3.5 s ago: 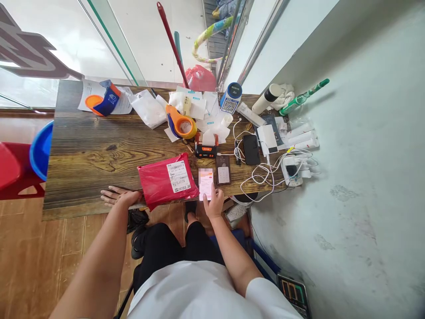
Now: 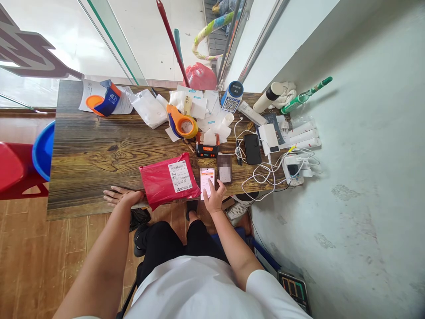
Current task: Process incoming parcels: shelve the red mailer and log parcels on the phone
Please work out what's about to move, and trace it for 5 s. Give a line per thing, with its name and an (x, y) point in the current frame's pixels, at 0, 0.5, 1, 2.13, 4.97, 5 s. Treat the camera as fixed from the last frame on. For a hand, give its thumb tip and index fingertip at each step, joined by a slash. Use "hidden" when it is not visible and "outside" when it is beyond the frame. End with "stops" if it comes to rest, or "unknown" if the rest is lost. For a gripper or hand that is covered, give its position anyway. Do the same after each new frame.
right hand: (206, 190)/(209, 180) (209, 194)/(213, 183) (209, 195)/(217, 184) (208, 185)/(214, 175) (209, 204)/(209, 196) (209, 205)/(209, 195)

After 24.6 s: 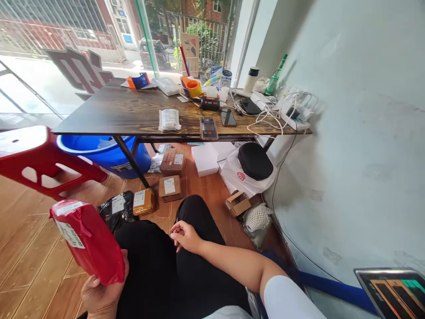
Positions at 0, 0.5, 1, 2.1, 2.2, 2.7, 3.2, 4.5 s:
red mailer with white label: (88, 242) (84, 246) (132, 229) (129, 120) stops
left hand: (102, 275)/(104, 249) (98, 279)/(101, 255) (117, 272)/(118, 259) unknown
right hand: (170, 237)/(172, 232) (170, 234)/(171, 231) (169, 234)/(171, 231) (182, 217)/(181, 217) (182, 216)/(182, 216) (175, 224)/(175, 224) stops

